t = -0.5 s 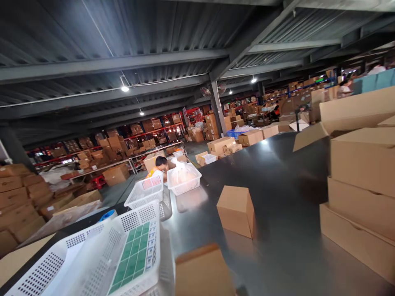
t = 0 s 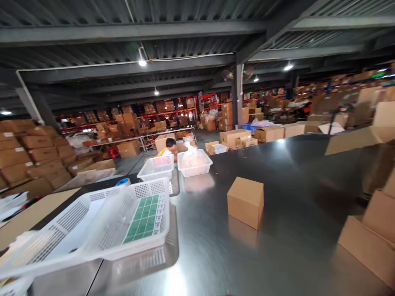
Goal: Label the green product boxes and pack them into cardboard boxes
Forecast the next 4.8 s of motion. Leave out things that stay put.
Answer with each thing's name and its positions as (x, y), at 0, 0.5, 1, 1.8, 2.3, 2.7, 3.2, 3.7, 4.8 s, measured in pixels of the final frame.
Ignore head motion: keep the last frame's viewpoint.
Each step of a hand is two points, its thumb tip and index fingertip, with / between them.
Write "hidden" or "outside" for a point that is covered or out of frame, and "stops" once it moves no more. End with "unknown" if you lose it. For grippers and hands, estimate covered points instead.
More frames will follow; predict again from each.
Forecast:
open cardboard box: hidden (201, 246) (190, 240) (202, 186) (188, 201) stops
green product box: hidden hidden hidden (212, 292) (212, 292) (210, 292) outside outside outside
green product box: hidden hidden hidden (206, 267) (206, 267) (206, 267) (206, 267) (206, 267) (215, 290)

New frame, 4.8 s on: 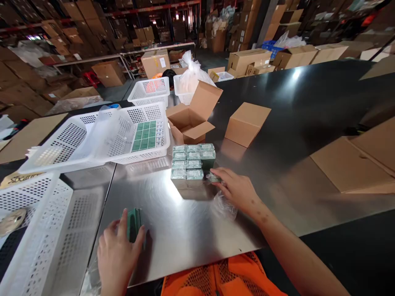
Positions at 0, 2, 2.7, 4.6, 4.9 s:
green product box: (134, 226) (96, 235) stops
green product box: (213, 178) (146, 227) (123, 221) stops
green product box: (208, 159) (208, 159) (208, 159) (217, 173) (204, 185)
clear plastic wrapper: hidden (173, 245) (160, 258) (228, 210) hidden
left hand: (141, 223)/(127, 211) (157, 237)/(176, 225) (148, 250)/(153, 249) unknown
right hand: (218, 181)/(211, 173) (169, 257)/(180, 243) (167, 248)/(168, 255) (225, 182)/(217, 169) unknown

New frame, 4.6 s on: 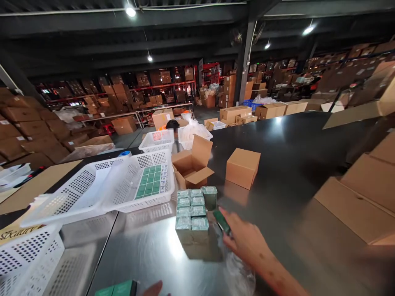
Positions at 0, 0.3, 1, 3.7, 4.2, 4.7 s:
green product box: (222, 221) (209, 237) outside outside outside outside
green product box: (210, 196) (210, 196) (210, 196) (210, 196) (223, 205) (209, 289)

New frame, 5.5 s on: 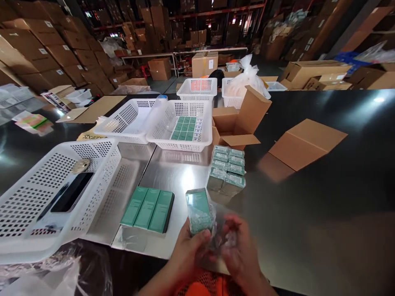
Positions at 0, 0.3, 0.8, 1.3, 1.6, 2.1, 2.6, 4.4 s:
green product box: (199, 211) (197, 239) (175, 213) stops
green product box: (234, 184) (234, 184) (234, 184) (233, 181) (237, 223) (221, 233) (222, 230) (191, 214)
left hand: (210, 230)/(208, 221) (198, 270)/(201, 264) (152, 271)/(150, 261) (184, 258)/(175, 287) (210, 238)/(213, 225) (223, 236)/(226, 227) (211, 236)/(225, 230) unknown
right hand: (218, 240)/(223, 213) (198, 210)/(196, 203) (177, 194)/(177, 192) (229, 193)/(230, 182) (254, 228)/(262, 206) (228, 284)/(235, 239) (238, 266)/(242, 232) (195, 204)/(198, 194)

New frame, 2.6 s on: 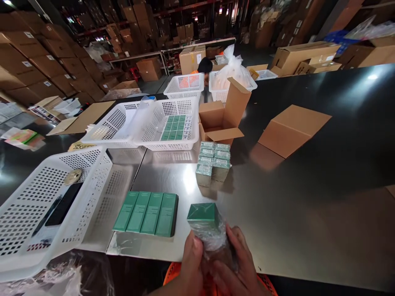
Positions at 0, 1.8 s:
green product box: (207, 226) (179, 212)
right hand: (222, 259)/(224, 226) (185, 203)/(189, 192)

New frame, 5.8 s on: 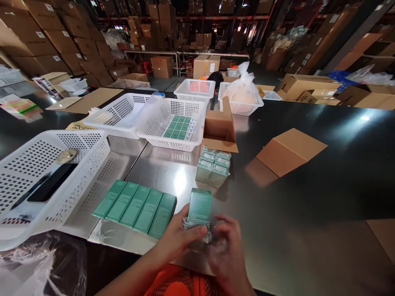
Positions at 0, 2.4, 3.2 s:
green product box: (200, 210) (181, 218) (181, 218)
green product box: (218, 175) (226, 193) (204, 227)
left hand: (209, 228)/(205, 219) (175, 231)/(182, 225) (193, 219)/(194, 205)

